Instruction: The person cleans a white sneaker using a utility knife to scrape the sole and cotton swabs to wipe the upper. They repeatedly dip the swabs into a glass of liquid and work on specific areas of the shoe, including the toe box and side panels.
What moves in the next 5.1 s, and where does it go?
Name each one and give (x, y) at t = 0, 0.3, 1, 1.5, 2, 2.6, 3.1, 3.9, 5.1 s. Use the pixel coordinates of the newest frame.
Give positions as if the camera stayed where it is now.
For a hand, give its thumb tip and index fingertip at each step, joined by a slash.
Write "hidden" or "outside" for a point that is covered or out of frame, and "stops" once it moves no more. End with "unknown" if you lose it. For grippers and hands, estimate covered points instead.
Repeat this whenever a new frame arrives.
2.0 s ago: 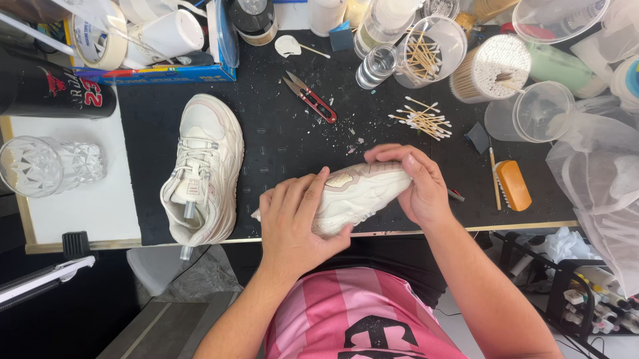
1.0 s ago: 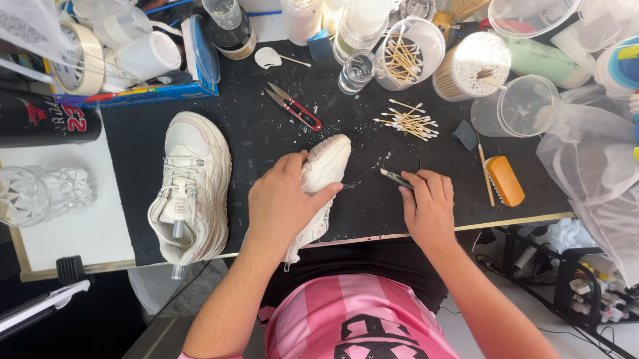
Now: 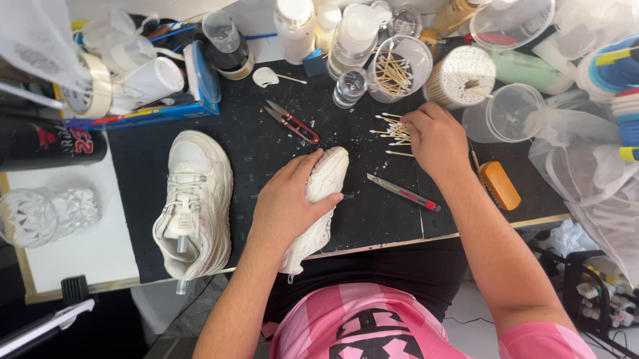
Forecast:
wooden cotton swab: hidden hidden hidden (368, 98) (349, 167) (352, 168) (352, 169) (363, 76) (350, 172)
right hand: (409, 126)/(405, 123) (411, 122)/(409, 116) (374, 88)/(362, 79) (394, 103)/(378, 91) (351, 172)/(349, 168) (353, 173)/(352, 170) (353, 172)/(351, 168) (371, 77)/(369, 76) (354, 174)/(352, 170)

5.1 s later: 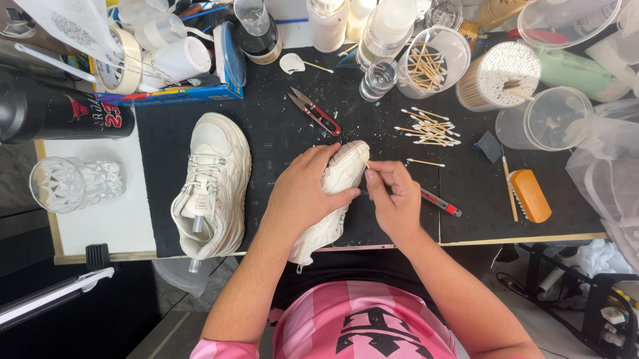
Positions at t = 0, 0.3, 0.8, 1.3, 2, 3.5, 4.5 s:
red and grey utility knife: (427, 196) (427, 196) (413, 178) (385, 168) (376, 169) (365, 183) (360, 180)
wooden cotton swab: (368, 169) (411, 150) stops
right hand: (372, 172)/(370, 166) (413, 157)/(421, 145) (399, 182)/(403, 170) (376, 162)/(376, 153) (373, 164)/(374, 153) (365, 174)/(368, 164) (364, 172)/(367, 163)

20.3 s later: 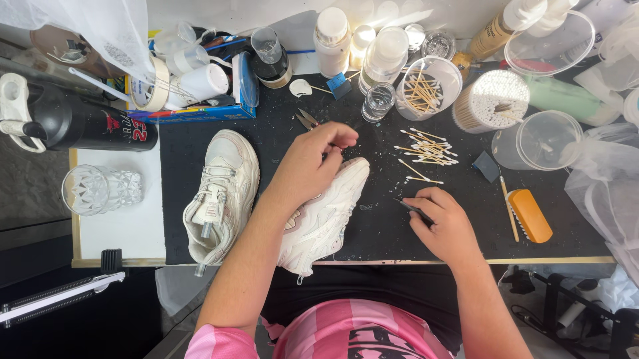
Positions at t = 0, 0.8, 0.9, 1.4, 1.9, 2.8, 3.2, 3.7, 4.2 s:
wooden cotton swab: (424, 181) (424, 181) (424, 181) (417, 121) (396, 97) (377, 170) (374, 169) (373, 168) (380, 95)
left hand: (340, 148)/(352, 137) (361, 167)/(345, 169) (363, 163)/(347, 167) (362, 207)/(335, 166) (358, 206)/(337, 166) (365, 201)/(350, 163) stops
right hand: (412, 214)/(407, 200) (431, 183)/(435, 178) (432, 186)/(435, 182) (419, 121)/(419, 117) (405, 102)/(401, 95) (375, 175)/(377, 169) (371, 172)/(372, 168) (374, 168)/(374, 166) (383, 87)/(390, 87)

